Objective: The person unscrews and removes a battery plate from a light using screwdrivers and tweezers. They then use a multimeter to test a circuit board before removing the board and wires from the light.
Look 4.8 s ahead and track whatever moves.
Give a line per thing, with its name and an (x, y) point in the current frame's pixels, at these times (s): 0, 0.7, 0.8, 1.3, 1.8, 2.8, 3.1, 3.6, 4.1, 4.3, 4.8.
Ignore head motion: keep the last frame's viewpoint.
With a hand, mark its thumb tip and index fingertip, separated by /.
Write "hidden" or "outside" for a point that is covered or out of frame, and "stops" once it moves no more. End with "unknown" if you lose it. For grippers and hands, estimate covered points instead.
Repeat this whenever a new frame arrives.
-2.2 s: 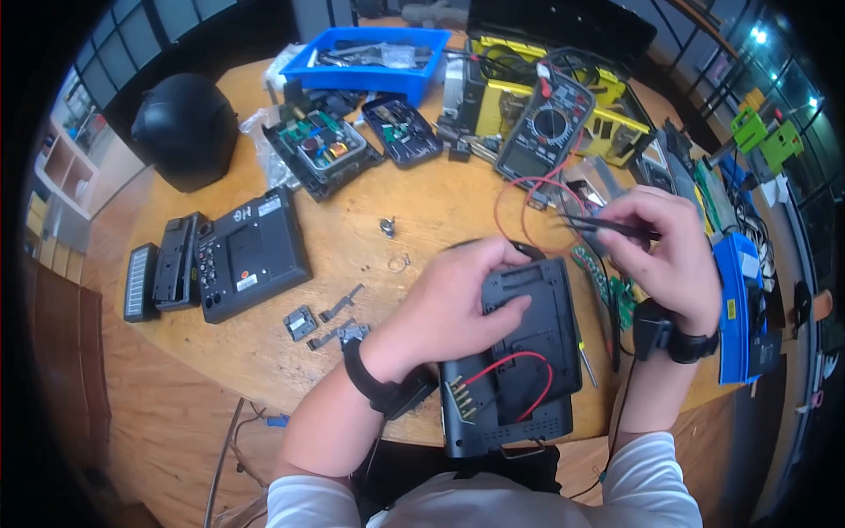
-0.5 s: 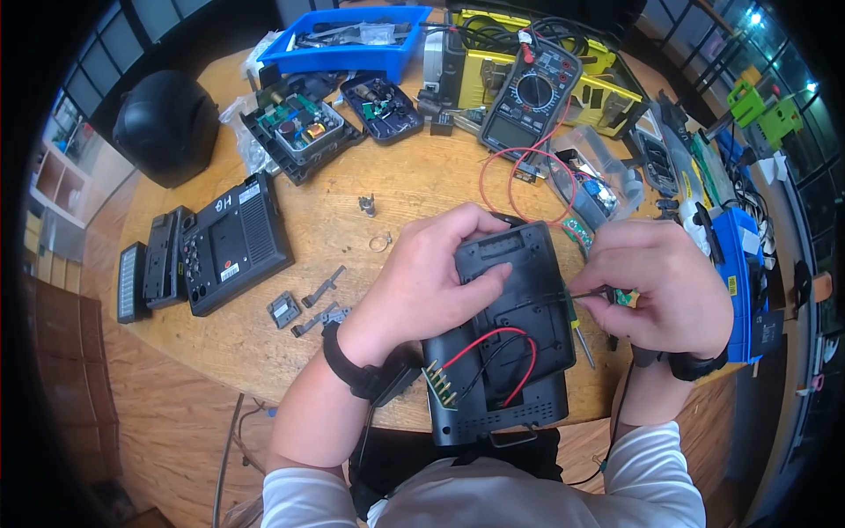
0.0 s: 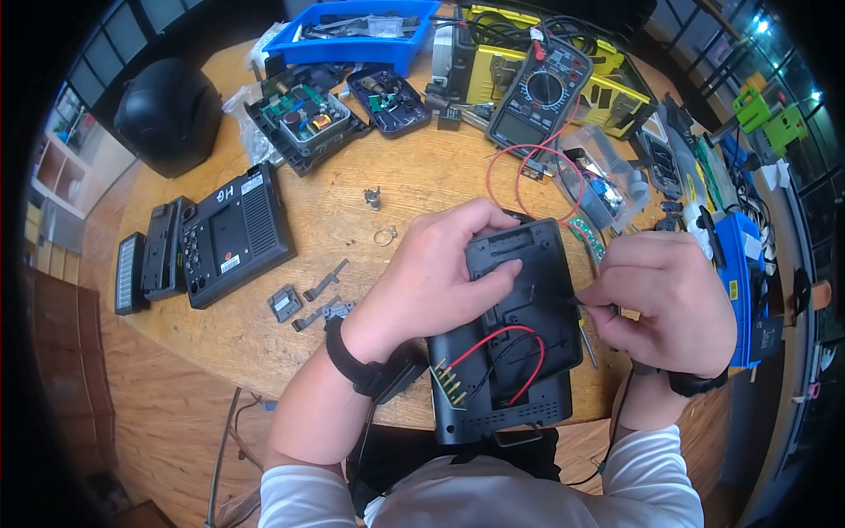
black tweezers: (578, 302) (572, 186) (548, 192) (562, 183) (561, 202) (559, 237) stops
black battery plate: (524, 301) (530, 306) (529, 304) (528, 301) (531, 310) (496, 319) (500, 325) (531, 305) (517, 307) (518, 324) (520, 320)
small green circuit board with pins and wires: (449, 384) (449, 384) (449, 384) (449, 384) (449, 384) (449, 384) (449, 384) (449, 384) (531, 378) (567, 373) (558, 377)
left hand: (505, 270)/(504, 234) (513, 268)/(505, 235) (512, 268)/(505, 235) (511, 266)/(509, 232) (511, 276)/(513, 240) (478, 282)/(464, 261) (478, 280)/(462, 259) (501, 247)/(503, 239) (504, 229)/(496, 242) (489, 214)/(503, 231) (492, 214)/(502, 229)
right hand: (597, 311)/(603, 300) (580, 196)/(585, 187) (552, 198)/(556, 189) (574, 202)/(574, 186) (566, 245)/(561, 228) (576, 230)/(573, 233) (576, 226)/(574, 230) (600, 287)/(608, 267) (480, 415)/(466, 411) (554, 386)/(559, 360) (552, 386)/(558, 370)

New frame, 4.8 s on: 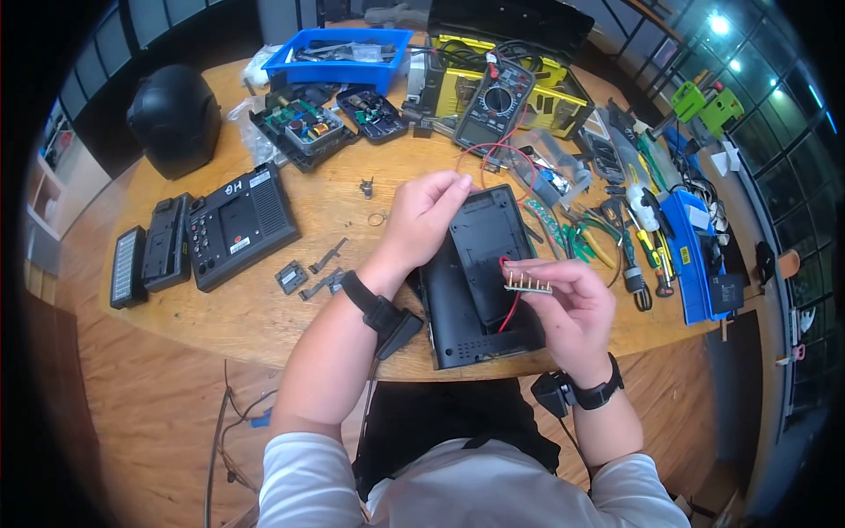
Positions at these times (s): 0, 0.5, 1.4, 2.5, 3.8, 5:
small green circuit board with pins and wires: (528, 285) (527, 272) (496, 251) (497, 258) (496, 235) (480, 229)
left hand: (465, 181)/(472, 196) (477, 199)/(466, 195) (479, 246)/(481, 234) (478, 252)/(485, 233) (475, 243)/(488, 219) (475, 254)/(502, 216)
right hand: (526, 293)/(527, 271) (525, 277)/(545, 259) (509, 253)/(505, 243) (511, 255)/(506, 246) (504, 250)/(505, 229) (549, 216)/(548, 209)

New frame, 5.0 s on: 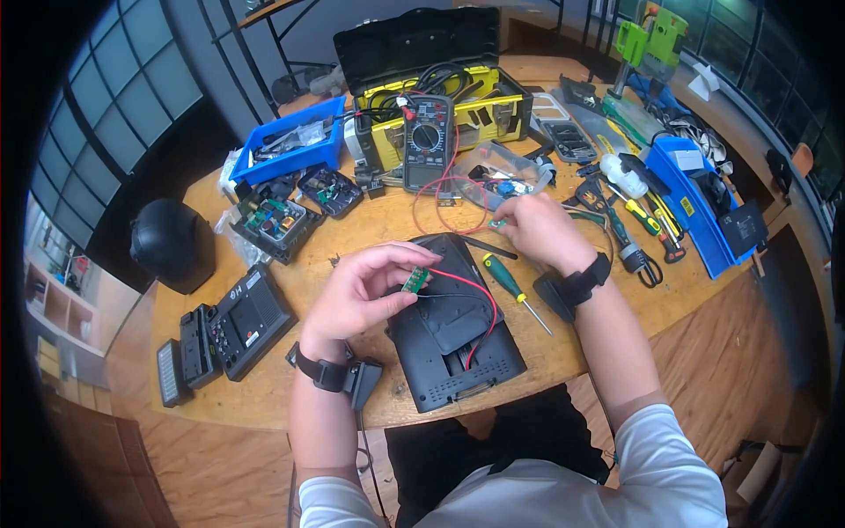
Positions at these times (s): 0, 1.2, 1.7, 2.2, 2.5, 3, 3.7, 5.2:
black battery plate: (452, 298) (452, 298) (452, 298) (452, 298) (452, 298) (452, 298) (432, 301) (428, 302)
small green circuit board with pins and wires: (416, 280) (419, 284) (428, 279) (429, 278) (428, 281) (430, 286) (429, 297) (433, 301)
red and black multimeter probes: hidden (546, 254) (492, 217) (483, 231) (482, 234) (475, 239) (490, 233) (476, 255)
left hand: (414, 305)/(427, 263) (415, 298)/(431, 268) (422, 300)/(427, 255) (430, 300)/(422, 244) (431, 301)/(424, 247) (435, 309)/(430, 253) (441, 314)/(421, 286) (437, 316)/(430, 292)
right hand: (507, 232)/(506, 224) (532, 246)/(526, 226) (497, 205)/(492, 195) (492, 237)/(485, 219) (480, 249)/(476, 226) (477, 249)/(474, 235) (496, 209)/(498, 218) (478, 244)/(475, 244)

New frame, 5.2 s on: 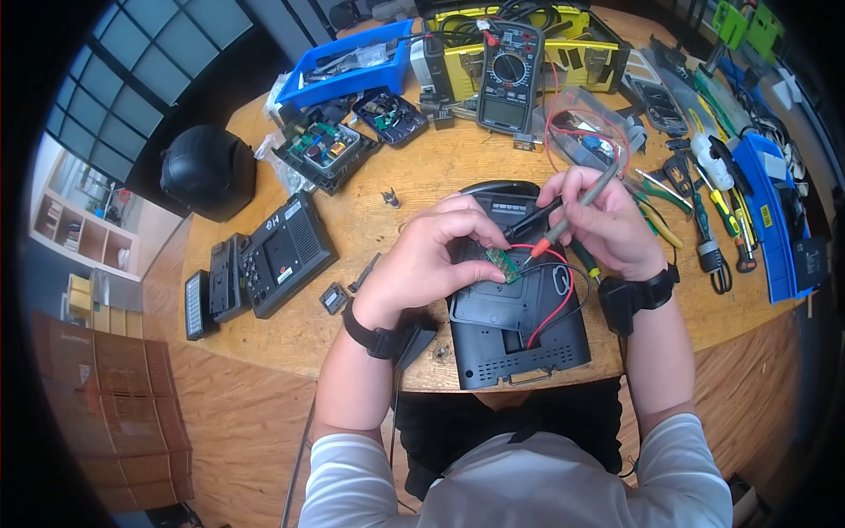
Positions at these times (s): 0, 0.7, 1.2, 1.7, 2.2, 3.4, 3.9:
right hand: (569, 206)/(564, 204) (558, 226)/(565, 215) (578, 186)/(568, 201) (570, 209)/(569, 203) (548, 230)/(555, 206) (552, 225)/(559, 207) (551, 223)/(556, 205)

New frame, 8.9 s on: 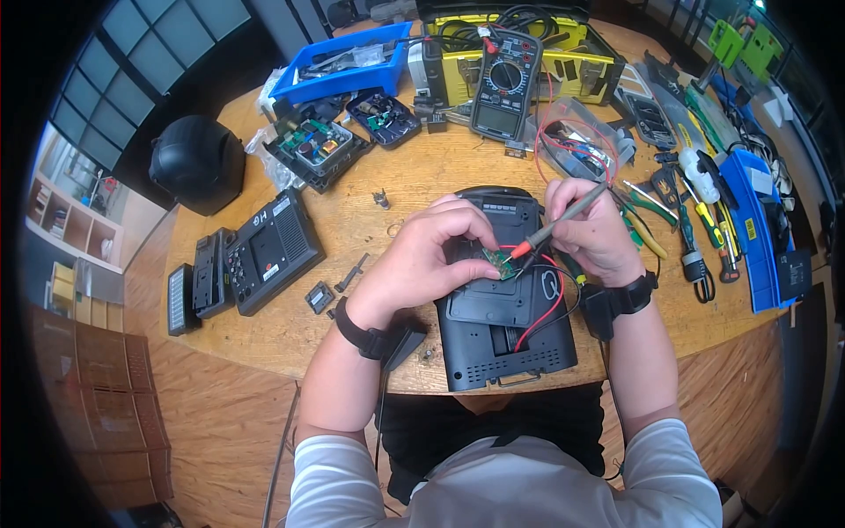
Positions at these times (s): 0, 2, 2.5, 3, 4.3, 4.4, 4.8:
left hand: (496, 278)/(489, 252) (498, 278)/(489, 253) (498, 278)/(491, 251) (497, 279)/(490, 252) (498, 280)/(492, 234) stops
right hand: (547, 229)/(558, 216) (558, 201)/(561, 206) (551, 212)/(556, 210) (541, 215)/(549, 211) (550, 209)/(555, 206) (548, 211)/(554, 207) (540, 211)/(551, 208)

